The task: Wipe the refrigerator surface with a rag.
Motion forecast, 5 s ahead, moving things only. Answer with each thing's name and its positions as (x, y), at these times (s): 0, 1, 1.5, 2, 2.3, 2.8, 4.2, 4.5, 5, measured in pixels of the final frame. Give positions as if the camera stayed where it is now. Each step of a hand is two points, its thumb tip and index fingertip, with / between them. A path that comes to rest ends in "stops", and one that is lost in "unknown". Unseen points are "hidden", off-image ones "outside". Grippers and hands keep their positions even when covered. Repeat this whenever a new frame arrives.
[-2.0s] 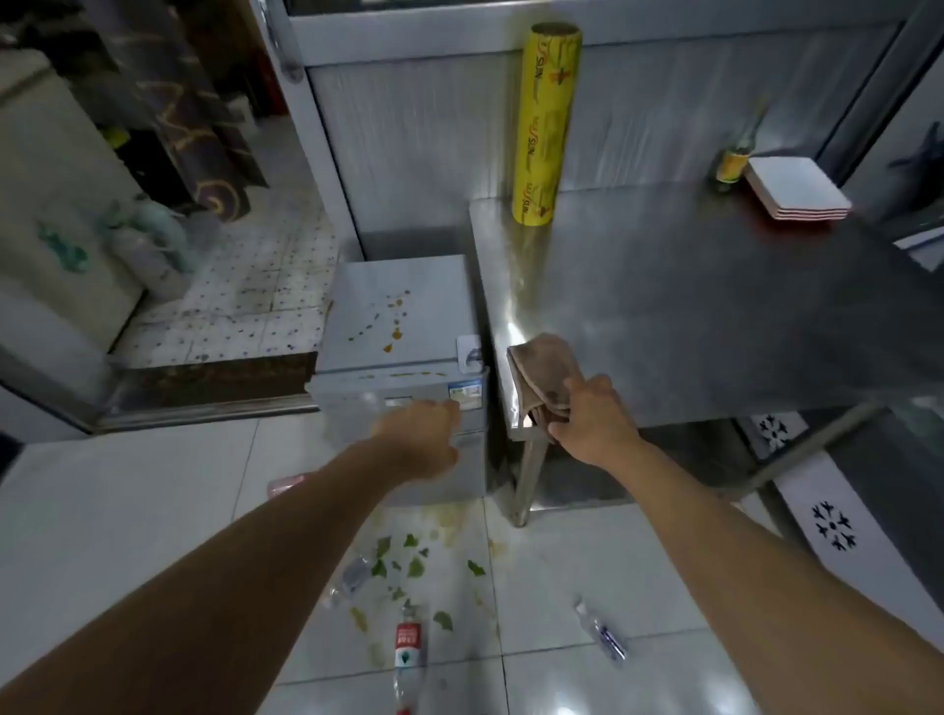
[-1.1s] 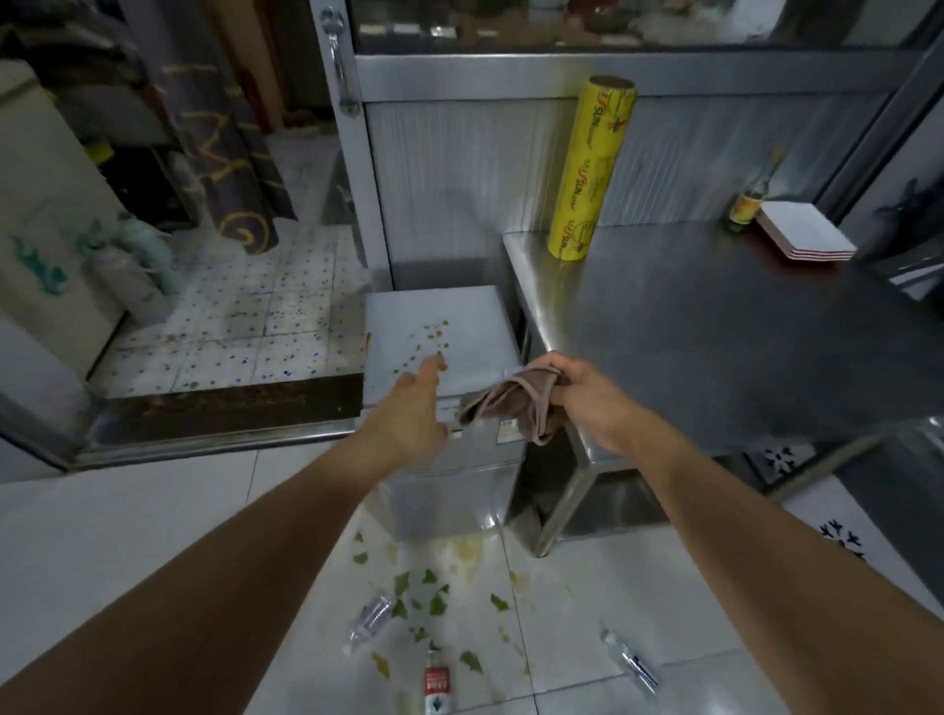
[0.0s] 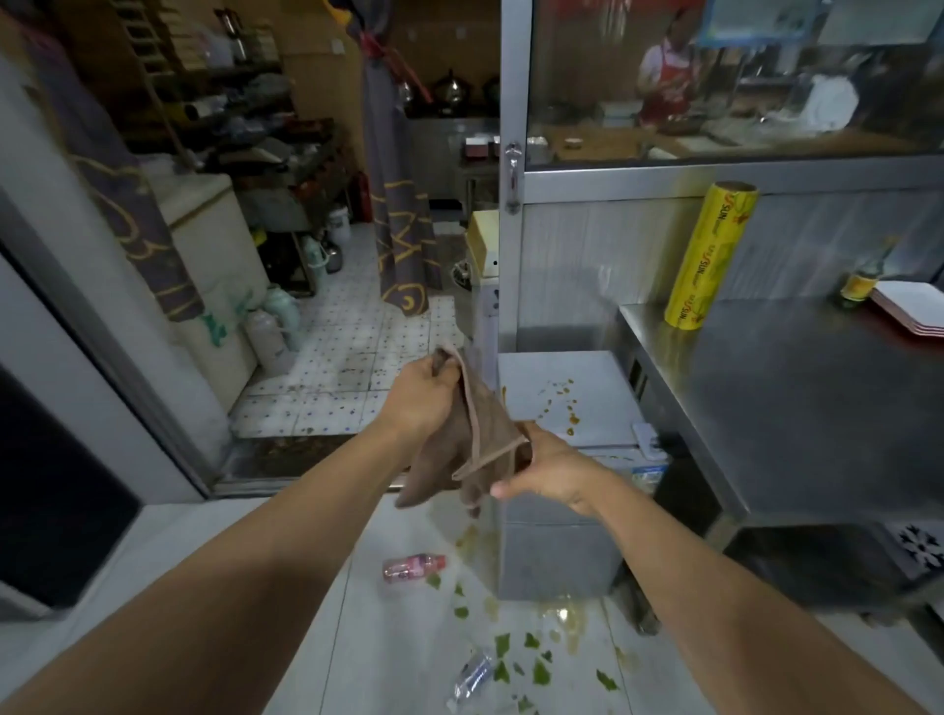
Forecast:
brown rag: (465, 435) (446, 392) (481, 383) (531, 376) (533, 427) (545, 445) (592, 435) (603, 439) (617, 445)
left hand: (452, 354)/(467, 369) (426, 372)/(427, 382) (446, 369)/(461, 351) (509, 345)/(509, 358) (517, 406)/(515, 382) (525, 423)/(531, 422) (517, 441)/(528, 427) (550, 443)/(559, 426) (565, 444)/(578, 427)
right hand: (485, 492)/(484, 444) (483, 354)/(477, 360) (502, 390)/(533, 340) (564, 358)/(572, 371) (553, 435)/(556, 393) (569, 458)/(573, 452) (583, 450)/(598, 432) (598, 453)/(610, 438) (623, 468)/(627, 449)

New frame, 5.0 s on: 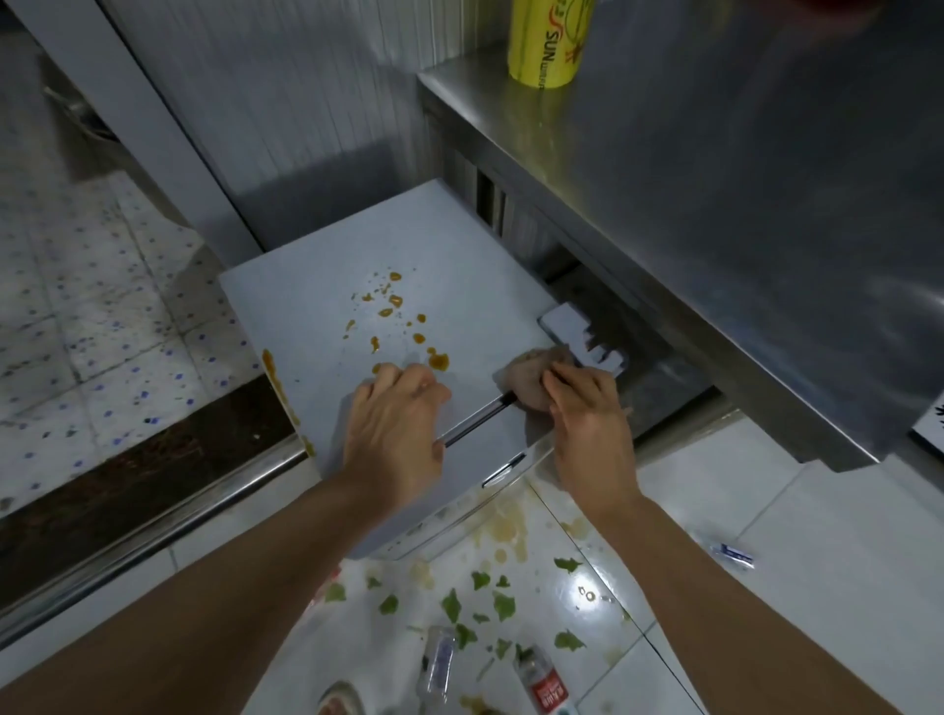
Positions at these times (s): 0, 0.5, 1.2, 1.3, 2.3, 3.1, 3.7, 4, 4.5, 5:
brown rag: (534, 377) (517, 298) (419, 321) (469, 288) (472, 260) (409, 188) (404, 227) (351, 285) (334, 283) (278, 264)
left hand: (445, 430)/(452, 379) (445, 444)/(441, 384) (388, 472)/(355, 400) (384, 455)/(353, 401) (431, 362)/(413, 314) (306, 278)/(336, 248) (264, 294)/(295, 259) (267, 295)/(297, 259) (252, 302)/(269, 267) (250, 305)/(245, 270)
right hand: (560, 415)/(555, 379) (516, 330)/(523, 279) (434, 367)/(425, 314) (463, 327)/(473, 275) (465, 293)/(472, 249) (413, 207)/(407, 175) (414, 252)/(405, 216) (368, 317)/(353, 287) (337, 318)/(333, 278) (282, 299)/(278, 264)

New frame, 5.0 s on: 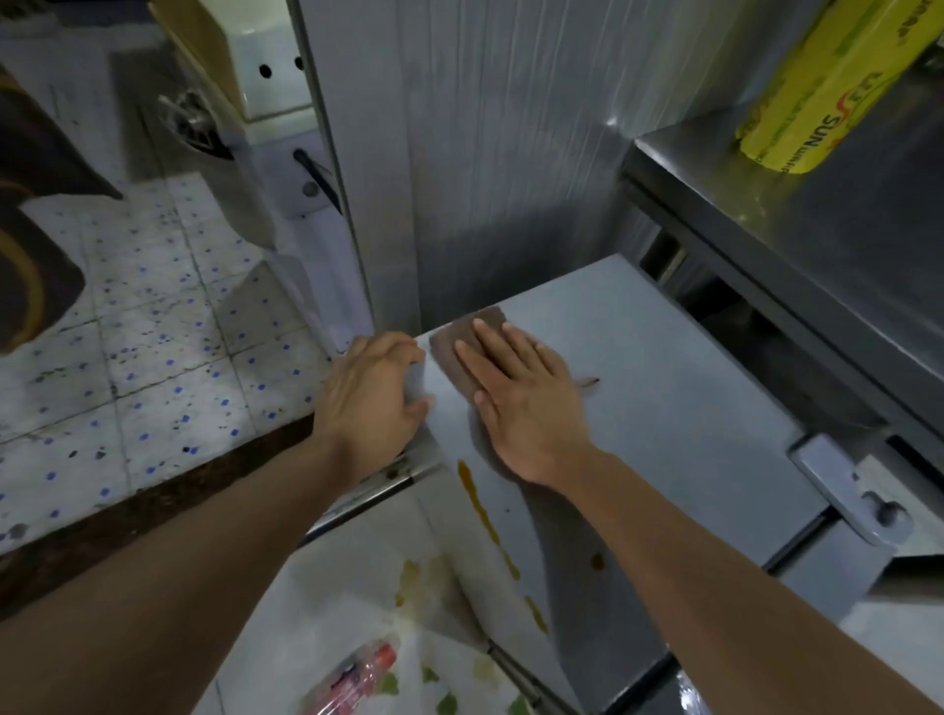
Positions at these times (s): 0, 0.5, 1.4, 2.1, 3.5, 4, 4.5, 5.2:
brown rag: (469, 345) (523, 289) (489, 520) (647, 357) (633, 592) (611, 624) (769, 582) (824, 533)
left hand: (429, 391)/(422, 345) (414, 393)/(412, 344) (396, 470)/(414, 401) (403, 450)/(432, 410) (517, 617)/(516, 541) (517, 673)/(518, 570) (597, 690)/(608, 609) (651, 660)/(649, 594)
right hand: (476, 391)/(461, 342) (523, 312)/(521, 274) (519, 620)/(471, 554) (644, 392)/(645, 346) (680, 668)/(635, 595) (625, 711)/(582, 605) (795, 655)/(778, 578) (819, 590)/(837, 508)

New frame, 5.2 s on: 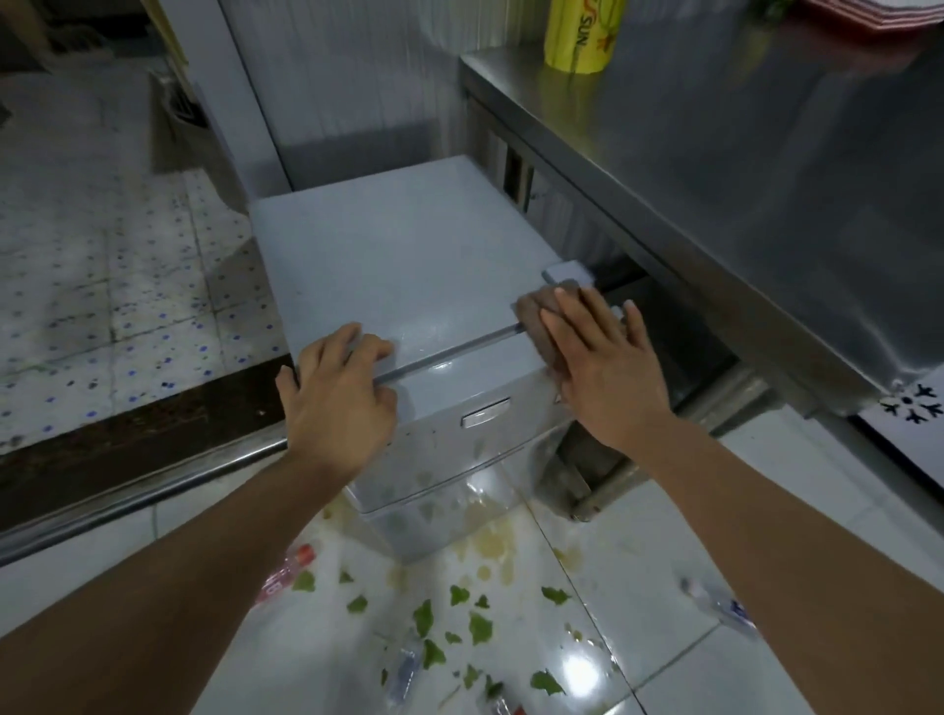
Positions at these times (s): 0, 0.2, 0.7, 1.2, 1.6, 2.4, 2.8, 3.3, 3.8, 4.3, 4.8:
brown rag: (546, 317) (548, 312) (594, 335) (592, 353) (445, 423) (420, 425) (330, 440) (327, 448) (363, 467) (579, 378) (593, 354)
left hand: (379, 386)/(388, 345) (378, 389)/(387, 354) (369, 400)/(380, 402) (305, 434)/(347, 428) (293, 430)/(335, 436) (284, 428)/(329, 423) (249, 432)/(318, 412) (237, 442)/(312, 411) (329, 446)/(329, 425) (343, 456)/(354, 400) (403, 426)/(415, 387)
right hand: (550, 370)/(550, 292) (541, 371)/(548, 295) (587, 357)/(625, 298) (583, 370)/(633, 323) (428, 449)/(436, 426) (412, 447)/(424, 407) (350, 466)/(307, 459) (337, 470)/(299, 458) (374, 485)/(345, 476) (558, 392)/(609, 359) (575, 365)/(631, 328)

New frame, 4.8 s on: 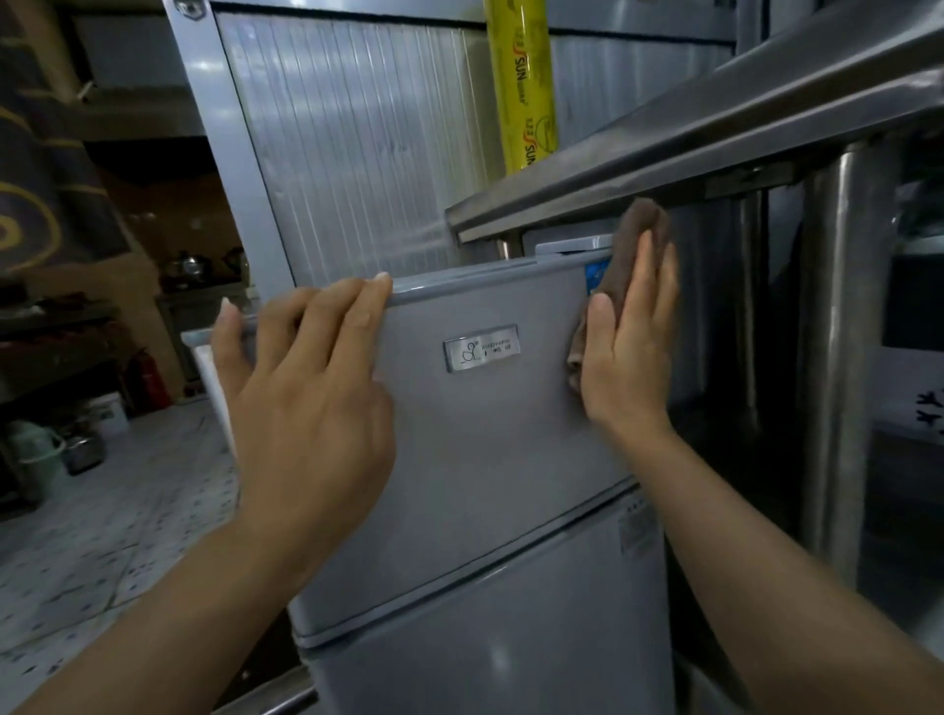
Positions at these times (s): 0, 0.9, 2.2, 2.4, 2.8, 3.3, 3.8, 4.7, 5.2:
brown rag: (619, 280) (448, 485) (335, 633) (476, 587) (445, 592) (406, 620) (614, 534) (599, 545) (540, 649)
left hand: (360, 372)/(367, 279) (277, 560)/(274, 466) (234, 692)/(245, 596) (295, 679)/(290, 581) (343, 662)/(348, 582) (340, 655)/(344, 576) (346, 659)/(345, 576) (336, 667)/(316, 587) outside/(300, 634)
right hand: (600, 291)/(651, 232) (416, 557)/(436, 467) (331, 665)/(296, 637) (472, 609)/(468, 570) (442, 636)/(426, 590) (399, 644)/(388, 613) (613, 539)/(623, 499) (589, 546)/(648, 501) (504, 652)/(570, 596)

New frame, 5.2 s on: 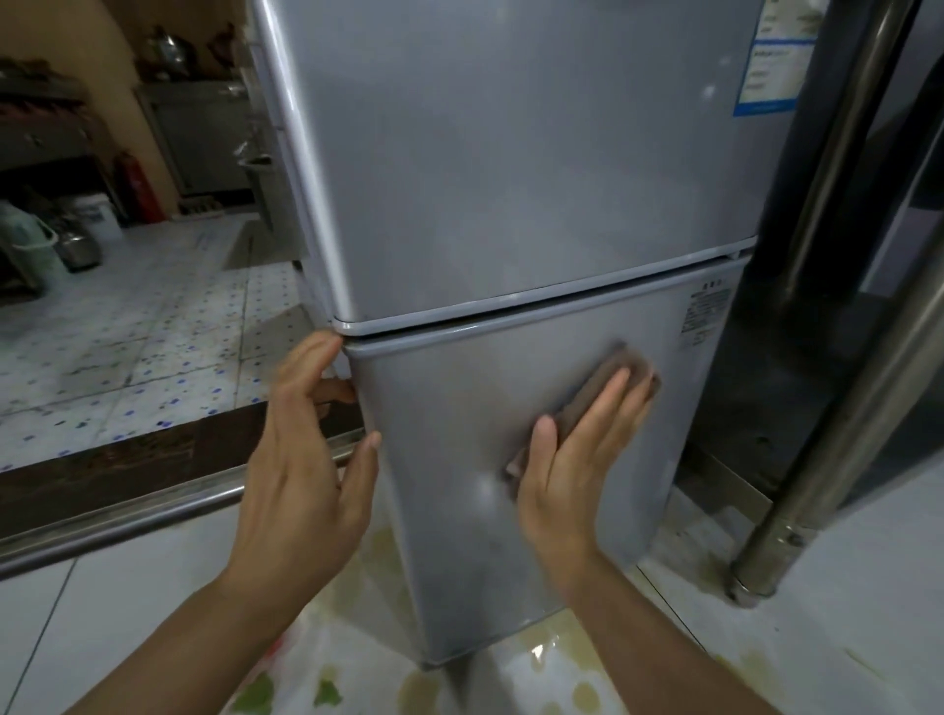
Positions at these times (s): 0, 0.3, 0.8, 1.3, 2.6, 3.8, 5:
brown rag: (583, 405) (508, 392) (455, 396) (407, 397) (599, 447) (653, 431) (640, 452)
left hand: (380, 432)/(341, 329) (360, 432)/(348, 335) (315, 478)/(324, 381) (264, 513)/(284, 430) (412, 481)/(381, 456) (412, 480)/(386, 456) (418, 532)/(402, 511)
right hand: (545, 403)/(623, 362) (444, 436)/(494, 368) (414, 441)/(414, 374) (372, 423)/(343, 372) (587, 450)/(620, 399) (630, 445)/(700, 395) (644, 461)/(697, 419)

